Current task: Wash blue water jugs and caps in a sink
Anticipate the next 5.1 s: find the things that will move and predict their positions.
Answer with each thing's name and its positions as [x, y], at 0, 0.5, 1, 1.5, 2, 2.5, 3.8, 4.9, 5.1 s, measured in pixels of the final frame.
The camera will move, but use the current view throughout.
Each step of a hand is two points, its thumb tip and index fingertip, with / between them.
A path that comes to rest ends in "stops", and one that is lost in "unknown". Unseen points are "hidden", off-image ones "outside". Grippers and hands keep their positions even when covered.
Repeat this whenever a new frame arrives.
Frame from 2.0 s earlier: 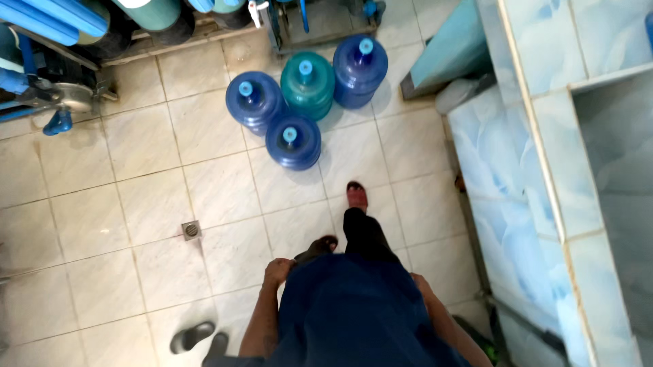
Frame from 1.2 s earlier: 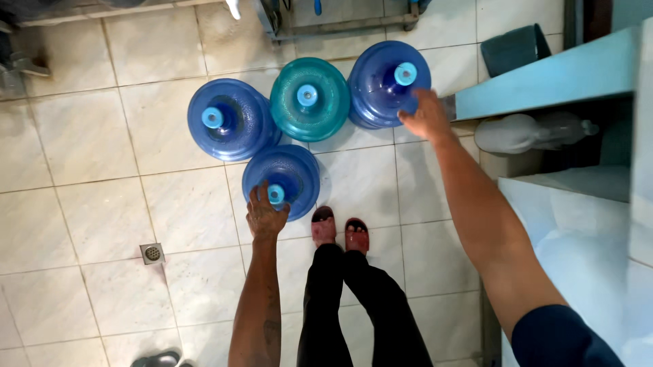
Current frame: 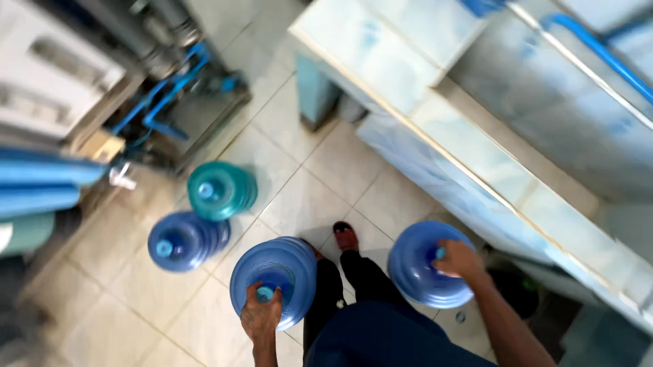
blue water jug with light blue cap: [273, 280] [389, 190] outside [587, 52] [522, 72] stops
blue water jug with light blue cap: [432, 264] [576, 253] outside [630, 145] [544, 134] [542, 132] [528, 142] [546, 134] [552, 132]
left hand: [277, 289]/[261, 283] [404, 187]/[387, 165] outside [624, 27]/[614, 10] [542, 72]/[540, 55] [538, 71]/[537, 54] [538, 68]/[538, 50] stops

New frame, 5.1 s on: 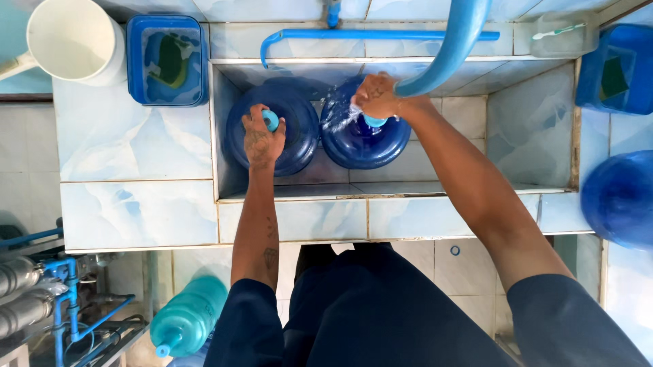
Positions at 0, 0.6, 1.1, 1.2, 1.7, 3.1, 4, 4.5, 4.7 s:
blue water jug with light blue cap: [272, 131] [274, 131] [322, 127] [343, 125] [370, 119] [357, 116] [357, 128] [352, 132] [356, 142]
blue water jug with light blue cap: [364, 124] [365, 125] [448, 133] [463, 134] [479, 136] [472, 134] stops
left hand: [282, 121]/[266, 110] [283, 123]/[267, 110] [341, 121]/[321, 97] [361, 117]/[339, 88] [375, 120]/[378, 104] [367, 108]/[350, 91] [315, 115]/[306, 120] [299, 130]/[291, 144] [309, 137]/[298, 139]
right hand: [358, 93]/[365, 104] [359, 130]/[366, 111] [478, 134]/[488, 118] [489, 133]/[501, 120] [509, 126]/[530, 120] [501, 123]/[522, 117] stops

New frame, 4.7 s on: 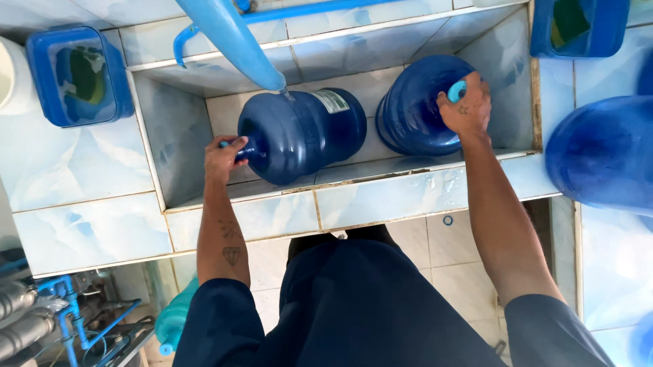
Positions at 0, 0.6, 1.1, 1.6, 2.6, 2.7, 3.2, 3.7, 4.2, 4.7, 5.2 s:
blue water jug with light blue cap: [300, 134] [311, 130] [305, 127] [309, 120] [276, 142] [264, 144] [235, 139] stops
small thin metal blade: hidden hidden hidden [501, 171] [495, 188] [461, 190] [271, 146] [245, 135] stops
left hand: [247, 137]/[239, 139] [267, 154]/[254, 132] [258, 135]/[245, 133] [317, 115]/[310, 99] [262, 137]/[253, 127] [256, 137]/[244, 128] [216, 115]/[220, 116] [216, 116]/[225, 121] [217, 114]/[226, 119] stops
right hand: [441, 95]/[463, 85] [442, 94]/[463, 83] [440, 96]/[464, 81] [492, 166]/[508, 157] [485, 196]/[494, 188] [457, 194]/[460, 182] [273, 149]/[272, 149] [247, 134]/[245, 140] [249, 134]/[248, 139] [250, 135]/[249, 140] [241, 141]/[243, 136]

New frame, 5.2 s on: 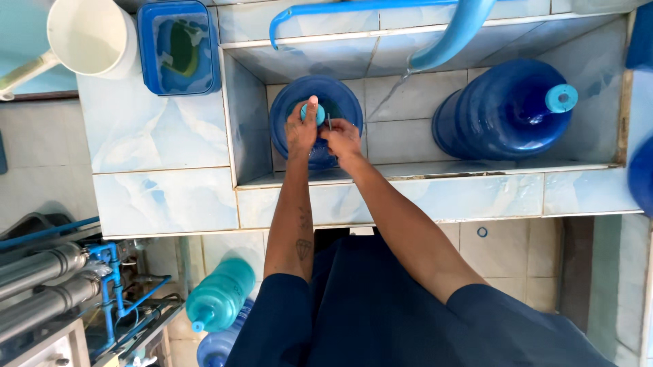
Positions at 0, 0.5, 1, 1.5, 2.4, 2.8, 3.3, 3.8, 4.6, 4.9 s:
blue water jug with light blue cap: [316, 122] [318, 120] [342, 129] [340, 136] [335, 131] [324, 128] [313, 123] [296, 129] [285, 138] [280, 126]
small thin metal blade: [330, 122] [342, 125] [542, 237] [538, 219] [532, 185] [510, 181] [515, 193] stops
blue plastic cap seal ring: hidden [333, 137] [529, 223] [607, 234] hidden hidden hidden hidden hidden hidden
yellow and green sponge: [183, 49] [183, 49] [183, 49] [183, 49] [183, 49] [183, 49] [183, 49] [183, 49] [172, 60] [206, 35]
left hand: [315, 99]/[314, 103] [313, 100]/[309, 102] [323, 107]/[318, 112] [338, 112]/[314, 92] [305, 99]/[281, 116] [298, 105]/[292, 114] [309, 108]/[308, 112] [306, 113]/[305, 112] [323, 134]/[318, 134] [311, 123]/[288, 109]
right hand: [322, 129]/[323, 125] [335, 138]/[336, 134] [524, 235]/[527, 235] [593, 239]/[592, 241] [542, 201]/[541, 188] [515, 190]/[512, 181] [466, 162]/[471, 150] [278, 94]/[278, 88] [156, 60]/[176, 65] [199, 31]/[200, 23]

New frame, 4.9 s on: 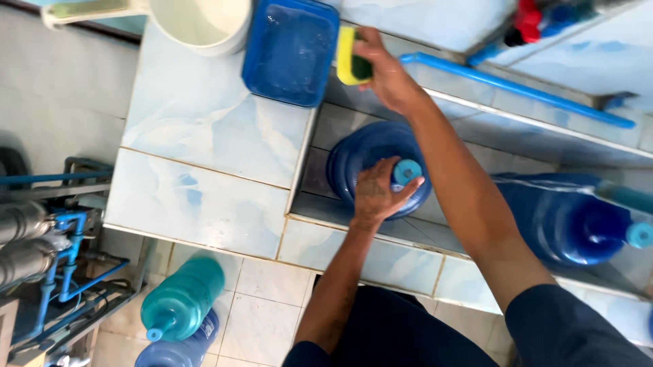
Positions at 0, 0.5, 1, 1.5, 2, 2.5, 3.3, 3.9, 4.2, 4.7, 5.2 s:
blue water jug with light blue cap: [380, 170] [408, 163] [405, 153] [411, 146] [410, 148] [407, 153] [426, 167] [419, 167] [422, 165] [415, 169] [418, 170]
yellow and green sponge: [353, 56] [499, 159] [428, 172] [433, 170] [423, 185] [416, 194] [445, 184] [439, 186] [447, 135] [442, 139] [449, 157]
left hand: [417, 180]/[397, 157] [423, 173]/[417, 143] [421, 161]/[412, 138] [428, 160]/[417, 140] [428, 160]/[417, 140] [435, 151]/[418, 139] [436, 179]/[439, 156] [441, 173]/[434, 163] [443, 175]/[437, 163] [440, 174]/[434, 161] [440, 170]/[433, 159]
right hand: [360, 54]/[354, 42] [492, 157]/[506, 155] [409, 188]/[426, 163] [410, 185]/[421, 160] [408, 190]/[419, 165] [409, 194]/[418, 171] [425, 199]/[435, 178] [425, 197]/[437, 174] [439, 161]/[445, 139] [435, 159]/[440, 138] [429, 172]/[440, 151]

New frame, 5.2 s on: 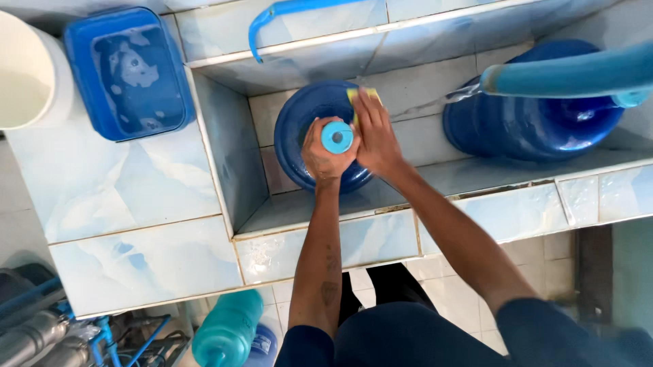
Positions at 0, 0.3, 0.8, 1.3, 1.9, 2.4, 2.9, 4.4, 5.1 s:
blue water jug with light blue cap: [328, 137] [330, 138] [323, 131] [317, 138] [321, 133] [326, 137] [330, 139] [352, 143] [353, 128]
yellow and green sponge: [363, 103] [363, 168] [338, 83] [332, 93] [359, 134] [363, 118] [333, 103] [353, 121] [370, 144]
left hand: [353, 124]/[336, 117] [347, 140]/[336, 120] [350, 127]/[334, 119] [342, 126]/[327, 117] [341, 126]/[328, 119] [310, 125]/[297, 119] [290, 122]/[282, 122] [305, 131]/[291, 133] [300, 118]/[291, 125]
right hand: [349, 130]/[350, 101] [356, 183]/[354, 153] [340, 122]/[340, 84] [338, 117]/[333, 90] [348, 160]/[342, 130] [356, 130]/[357, 100] [327, 118]/[326, 92] [334, 145]/[342, 112] [346, 160]/[359, 120]

